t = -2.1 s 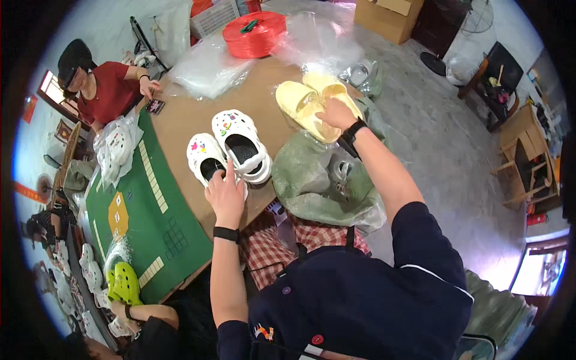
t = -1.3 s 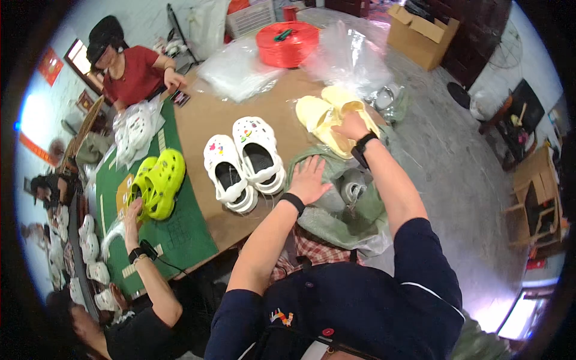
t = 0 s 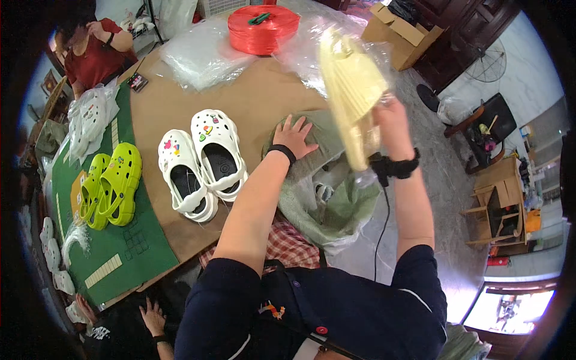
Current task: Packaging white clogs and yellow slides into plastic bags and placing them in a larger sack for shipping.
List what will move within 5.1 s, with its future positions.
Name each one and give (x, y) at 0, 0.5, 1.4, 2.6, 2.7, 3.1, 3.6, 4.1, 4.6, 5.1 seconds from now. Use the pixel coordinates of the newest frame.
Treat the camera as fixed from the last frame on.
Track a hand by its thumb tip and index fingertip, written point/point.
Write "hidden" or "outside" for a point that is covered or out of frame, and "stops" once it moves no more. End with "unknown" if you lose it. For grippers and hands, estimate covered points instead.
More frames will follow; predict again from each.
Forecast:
pair of yellow slides in a clear bag: (354, 94) (304, 116) (297, 141) stops
green woven sack: (324, 184) (318, 194) (329, 213) (332, 197) (333, 201) (321, 195) (328, 195) (337, 188) (329, 304) (329, 304)
clear plastic bag: hidden hidden hidden hidden hidden hidden hidden (65, 187) (155, 158) (149, 162)
left hand: (316, 146)/(309, 124) (304, 174)/(285, 158) (298, 207)/(300, 183) (319, 218)/(336, 193) (317, 221)/(328, 199) (316, 232)/(326, 197) (332, 223)/(331, 221) (324, 228)/(324, 222) (165, 194)/(132, 193) (147, 195)/(140, 195)
right hand: (369, 102)/(368, 97) (304, 113)/(315, 106) (337, 183)/(335, 183) (379, 207)/(391, 201) (372, 192)/(383, 185) (359, 188)/(358, 192) (367, 210)/(371, 206) (385, 196)/(379, 197) (377, 165)/(388, 155) (253, 215)/(246, 187)

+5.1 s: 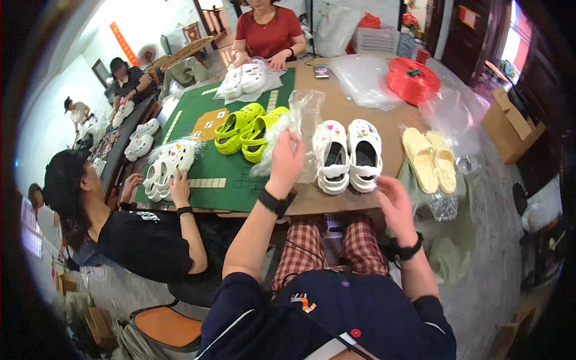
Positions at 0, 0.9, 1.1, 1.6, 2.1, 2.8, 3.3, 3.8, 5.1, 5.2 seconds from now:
pair of white clogs with charms: (347, 156) (347, 156) (347, 156) (347, 156) (347, 156) (347, 156) (347, 156) (351, 154) (351, 206) (352, 206)
clear plastic bag: (295, 133) (351, 190) (353, 190) (329, 162) (321, 165) (303, 128) (282, 144) (296, 134) (287, 136) (286, 136)
left hand: (302, 145)/(295, 142) (316, 186)/(307, 165) (313, 186)/(310, 174) (224, 134)/(228, 124) (340, 229)/(313, 191) (318, 148)/(305, 115) (270, 153)/(274, 139) (277, 137)/(281, 126) (333, 157)/(328, 145) (329, 165)/(323, 148)
right hand: (376, 196)/(380, 175) (397, 174)/(385, 165) (402, 173)/(390, 164) (417, 157)/(407, 145) (394, 156)/(383, 140) (357, 165)/(329, 157) (360, 150)/(361, 150) (356, 150)/(361, 149) (359, 230)/(362, 230) (358, 230)/(362, 228)

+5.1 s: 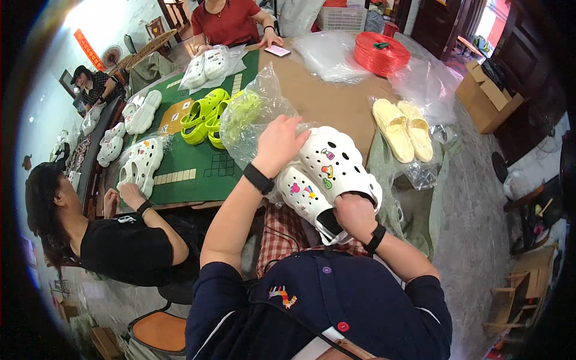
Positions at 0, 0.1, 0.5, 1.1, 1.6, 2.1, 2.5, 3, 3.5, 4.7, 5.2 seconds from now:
pair of white clogs with charms: (328, 183) (328, 183) (330, 183) (320, 181) (320, 162) (320, 157) (325, 140) (312, 139) (308, 139) (312, 138) (303, 134)
clear plastic bag: (256, 117) (256, 118) (263, 117) (264, 116) (326, 115) (331, 110) (321, 132) (309, 147) (302, 151) (308, 155) (303, 143)
left hand: (305, 133)/(299, 122) (301, 142)/(294, 126) (298, 164)/(290, 134) (292, 138)/(292, 135) (314, 178)/(316, 160) (276, 146)/(272, 136) (284, 192)/(285, 187) (279, 210)/(280, 207) (290, 224)/(288, 222) (322, 143)/(319, 124) (358, 166)/(358, 163)
right hand: (338, 207)/(341, 207) (337, 207)/(341, 205) (333, 204)/(337, 201) (326, 200)/(329, 197) (329, 182)/(337, 183) (334, 169)/(339, 164) (331, 150)/(339, 147) (311, 143)/(316, 141) (312, 147)/(316, 144) stops

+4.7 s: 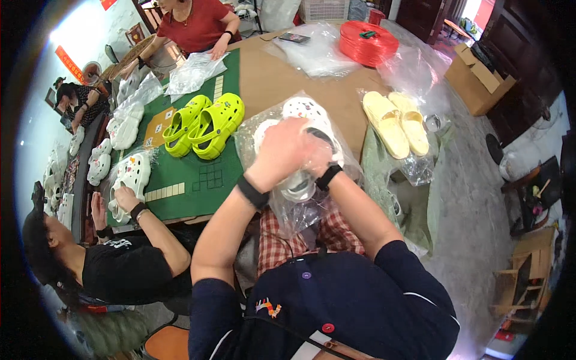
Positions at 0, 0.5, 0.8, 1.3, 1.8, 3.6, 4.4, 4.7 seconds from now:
clear plastic bag: (297, 162) (291, 146) (291, 147) (299, 154) (299, 158) (294, 152) (296, 151) (298, 157)
left hand: (310, 148)/(306, 127) (351, 166)/(350, 163) (354, 179)/(360, 171) (274, 219)/(270, 210) (270, 214)/(263, 200) (286, 183)/(273, 156) (305, 174)/(293, 146) (305, 185)/(295, 159)
right hand: (297, 150)/(299, 146) (299, 151)/(301, 147) (295, 147)/(301, 144) (303, 136)/(309, 132) (294, 180)/(299, 157) (326, 164)/(341, 133) (322, 167)/(328, 143) (325, 180)/(330, 158)

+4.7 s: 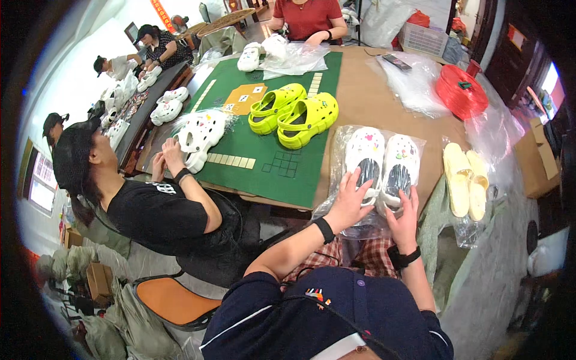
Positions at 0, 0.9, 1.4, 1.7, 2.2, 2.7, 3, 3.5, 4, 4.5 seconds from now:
left hand: (371, 207)/(371, 180) (355, 224)/(355, 182) (339, 191)/(339, 186) (336, 193)/(334, 188) (325, 202)/(324, 196) (322, 217)/(319, 208) (328, 217)/(325, 210) (330, 222)/(328, 214) (330, 212)/(328, 202) (325, 215)/(325, 203)
right hand: (390, 210)/(402, 192) (412, 214)/(429, 202) (397, 225)/(412, 206) (408, 226)/(429, 206) (409, 229)/(432, 212) (410, 232)/(428, 214) (384, 233)/(383, 219) (392, 210)/(400, 190) (396, 205)/(395, 192) (408, 196)/(417, 180)

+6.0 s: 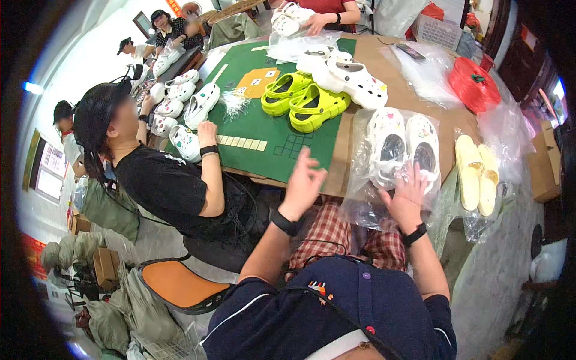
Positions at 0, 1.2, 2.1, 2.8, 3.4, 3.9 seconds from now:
bundle of whitish plastic bags: hidden (207, 93) (333, 87) (346, 162) (387, 157) (363, 176)
small crumpled plastic bag: hidden hidden (319, 161) (319, 161) (309, 145) (347, 196)
left hand: (322, 175)/(307, 151) (261, 136)/(223, 121) (337, 121)/(342, 105) (329, 163)/(346, 159) (284, 146)/(298, 136) (337, 181)/(336, 156)
right hand: (386, 192)/(399, 168) (399, 199)/(412, 173) (396, 178)/(420, 149) (348, 189)/(357, 168) (407, 165)/(400, 158) (372, 199)/(373, 183)

